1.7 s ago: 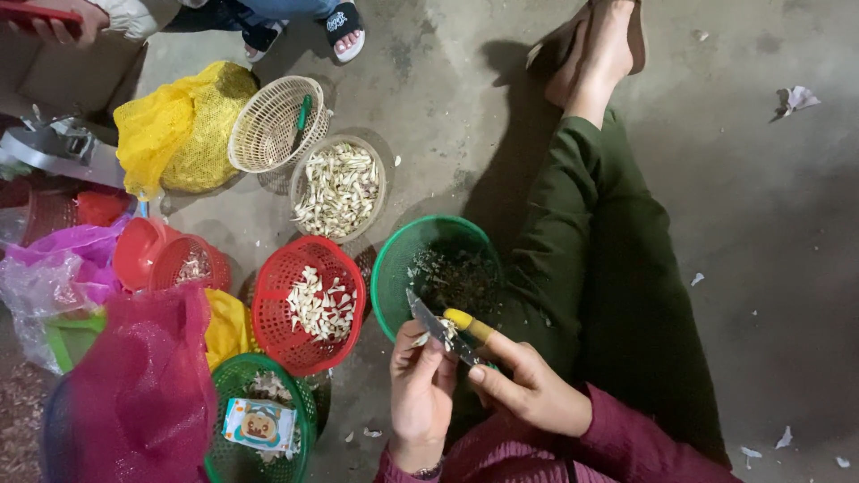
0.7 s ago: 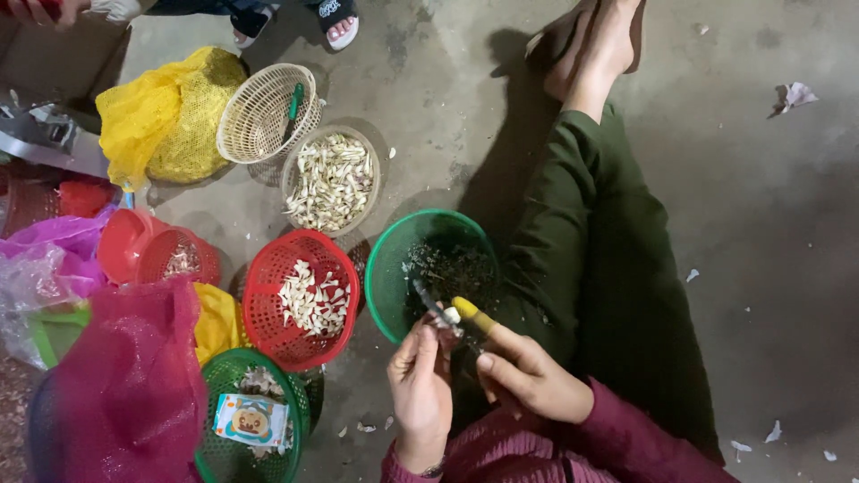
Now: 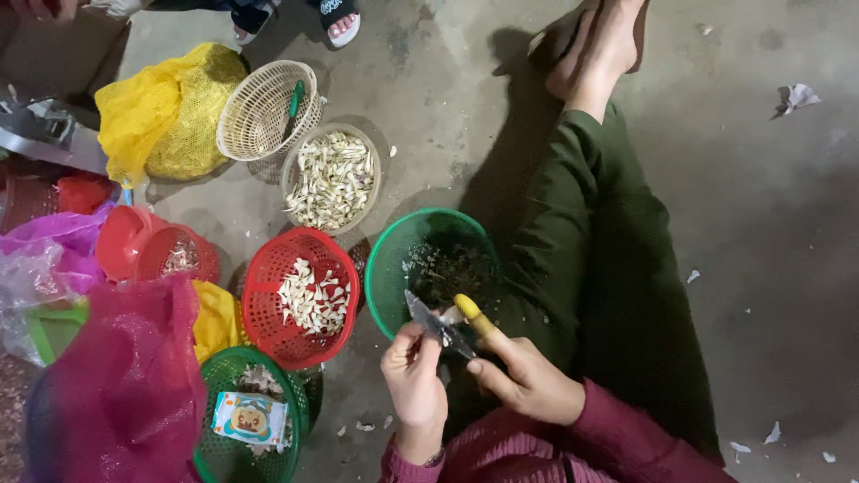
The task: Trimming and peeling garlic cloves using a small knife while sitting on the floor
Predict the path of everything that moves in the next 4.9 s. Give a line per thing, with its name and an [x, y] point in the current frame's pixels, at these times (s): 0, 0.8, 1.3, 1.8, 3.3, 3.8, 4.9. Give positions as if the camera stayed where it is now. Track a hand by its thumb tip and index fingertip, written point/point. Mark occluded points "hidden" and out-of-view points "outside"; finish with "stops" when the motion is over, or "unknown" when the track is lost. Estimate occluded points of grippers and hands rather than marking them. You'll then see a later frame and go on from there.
left hand: [435, 337]/[435, 325] [444, 333]/[443, 320] [439, 336]/[442, 319] [446, 343]/[444, 324] [432, 320]/[438, 298] [435, 324]/[439, 301] [436, 328]/[440, 300]
right hand: [475, 370]/[464, 306] [490, 356]/[470, 304] [480, 363]/[463, 314] [487, 365]/[473, 298] stops

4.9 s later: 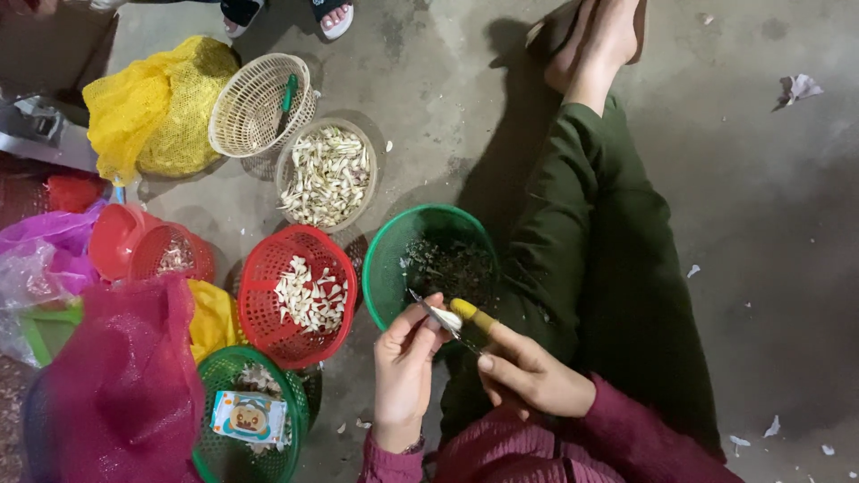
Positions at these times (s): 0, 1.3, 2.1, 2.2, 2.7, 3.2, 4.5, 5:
small knife with green handle: [456, 337] [469, 332] [461, 336] [471, 329] [478, 321] [474, 320] [460, 330] [471, 328]
left hand: [434, 327]/[437, 298] [449, 332]/[445, 301] [437, 328]/[434, 316] [438, 326]/[438, 312] [432, 325]/[432, 311] [438, 327]/[437, 316] [451, 339]/[439, 307] [460, 339]/[450, 306]
right hand: [486, 361]/[464, 311] [493, 350]/[462, 320] [488, 360]/[467, 306] [496, 351]/[467, 311] [499, 345]/[472, 301] [495, 341]/[467, 304] [485, 363]/[468, 303] [494, 352]/[470, 305]

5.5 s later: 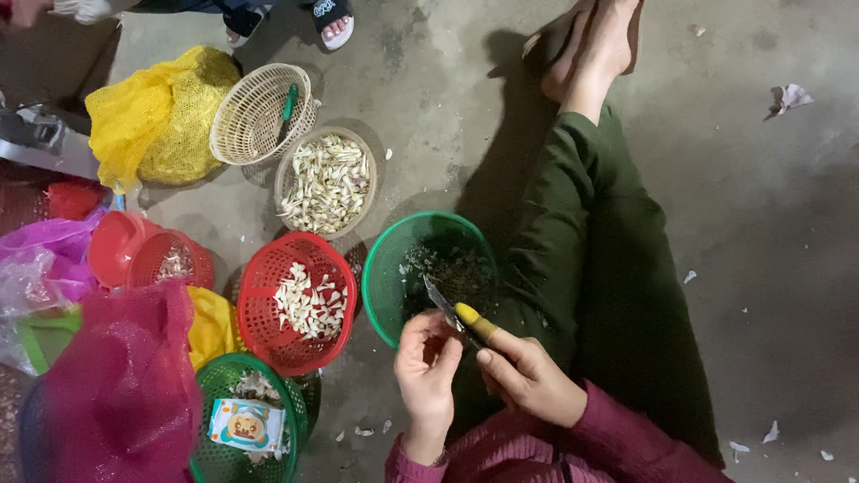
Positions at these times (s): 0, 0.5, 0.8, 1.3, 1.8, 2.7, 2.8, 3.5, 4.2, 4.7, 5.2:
small knife with green handle: [460, 326] [472, 319] [456, 336] [458, 331] [475, 312] [439, 320] [442, 322] [462, 308] [463, 303] [461, 303] [472, 300]
white garlic clove: [451, 326] [450, 321] [449, 319] [441, 327] [439, 319] [432, 324] [429, 322] hidden hidden hidden hidden
clear plastic bowl of garlic cloves: [326, 184] [326, 184] [326, 184] [326, 184] [326, 184] [326, 184] [326, 184] [326, 184] [343, 201] [360, 200] [360, 200]
left hand: [458, 343]/[443, 316] [449, 336]/[449, 309] [447, 346]/[437, 319] [448, 342]/[442, 320] [437, 330]/[438, 303] [426, 337]/[422, 325] [427, 338]/[423, 325] [352, 278]/[347, 267] [397, 220]/[398, 208] [331, 247]/[331, 254] [337, 234]/[333, 229]
right hand: [486, 359]/[465, 314] [496, 342]/[470, 309] [483, 365]/[465, 311] [487, 360]/[462, 319] [494, 338]/[479, 291] [466, 351]/[450, 308] [464, 351]/[451, 307] [470, 315]/[454, 290] [472, 306]/[455, 297] [473, 306]/[454, 297] [480, 306]/[463, 284]

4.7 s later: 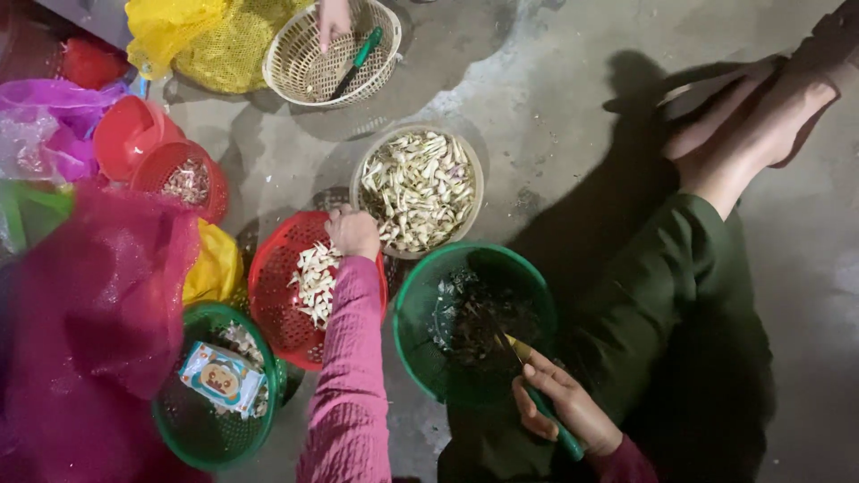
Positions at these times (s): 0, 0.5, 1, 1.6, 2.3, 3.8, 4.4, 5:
small knife with green handle: [513, 354] [530, 360] [510, 420] [482, 470] [510, 462] [539, 434] [545, 447] [515, 458]
unpeeled garlic cloves: hidden hidden [490, 400] [477, 397] [503, 435] [490, 429] [493, 438] [485, 418]
left hand: [365, 218]/[361, 225] [383, 215]/[380, 207] [473, 413]/[487, 390] [459, 394]/[480, 390] [485, 438]/[500, 431] [492, 441]/[491, 419] [496, 448]/[499, 426] [478, 438]/[481, 410]
right hand: [530, 367]/[504, 341] [540, 372]/[522, 334] [535, 462]/[513, 386] outside/[492, 436] outside/[521, 427] outside/[554, 403] outside/[532, 420] outside/[527, 429]

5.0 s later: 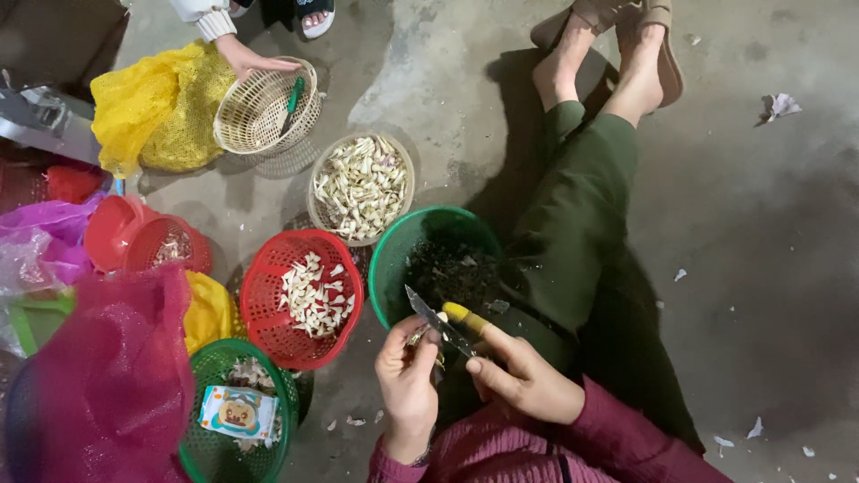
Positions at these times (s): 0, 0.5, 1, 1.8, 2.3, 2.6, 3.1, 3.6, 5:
small knife with green handle: [450, 333] [451, 329] [448, 333] [481, 302] [482, 279] [482, 281] [479, 296] [454, 327] [461, 326]
unpeeled garlic cloves: [434, 326] [434, 333] [449, 314] hidden hidden hidden [438, 275] [459, 306] [461, 311]
left hand: [433, 344]/[427, 320] [437, 342]/[434, 323] [442, 343]/[444, 311] [394, 316]/[396, 292] [421, 285]/[419, 276] [444, 277]/[433, 282] [418, 282]/[418, 269] [438, 330]/[444, 313] [441, 341]/[446, 319]
right hand: [471, 365]/[454, 310] [473, 365]/[455, 315] [472, 370]/[466, 302] [495, 330]/[485, 272] [496, 309]/[488, 269] [498, 308]/[487, 271] [496, 329]/[484, 280] [480, 363]/[471, 295] [492, 367]/[483, 295]

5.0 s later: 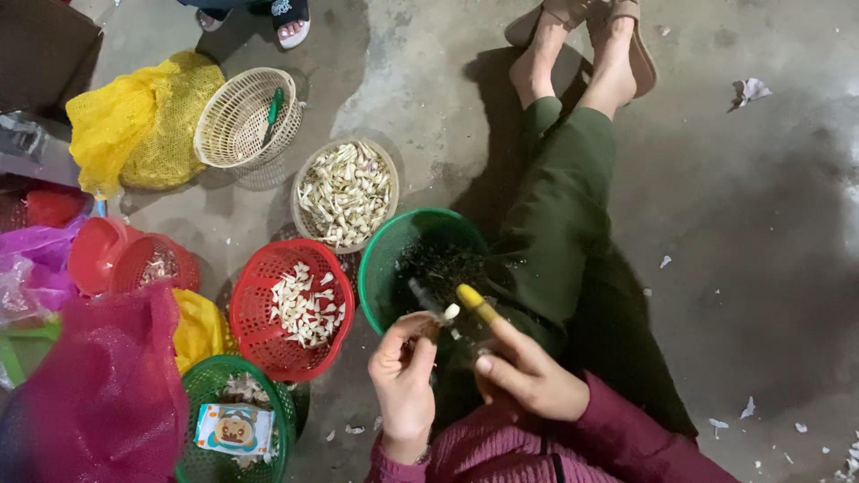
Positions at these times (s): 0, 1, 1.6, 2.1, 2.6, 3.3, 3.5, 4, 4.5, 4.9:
small knife with green handle: [450, 327] [451, 328] [447, 333] [450, 331] [471, 305] [449, 327] [466, 299] [465, 311] [448, 327] [448, 328]
unpeeled garlic cloves: [450, 313] [432, 328] [447, 318] [447, 320] [446, 320] [441, 325] [443, 312] stops
right hand: [482, 366]/[470, 296] [479, 362]/[456, 318] [478, 365]/[461, 302] [478, 366]/[457, 309] [495, 344]/[479, 291] [480, 361]/[458, 314] [490, 338]/[474, 289] [491, 342]/[465, 303] [477, 356]/[453, 308] [476, 360]/[459, 299]

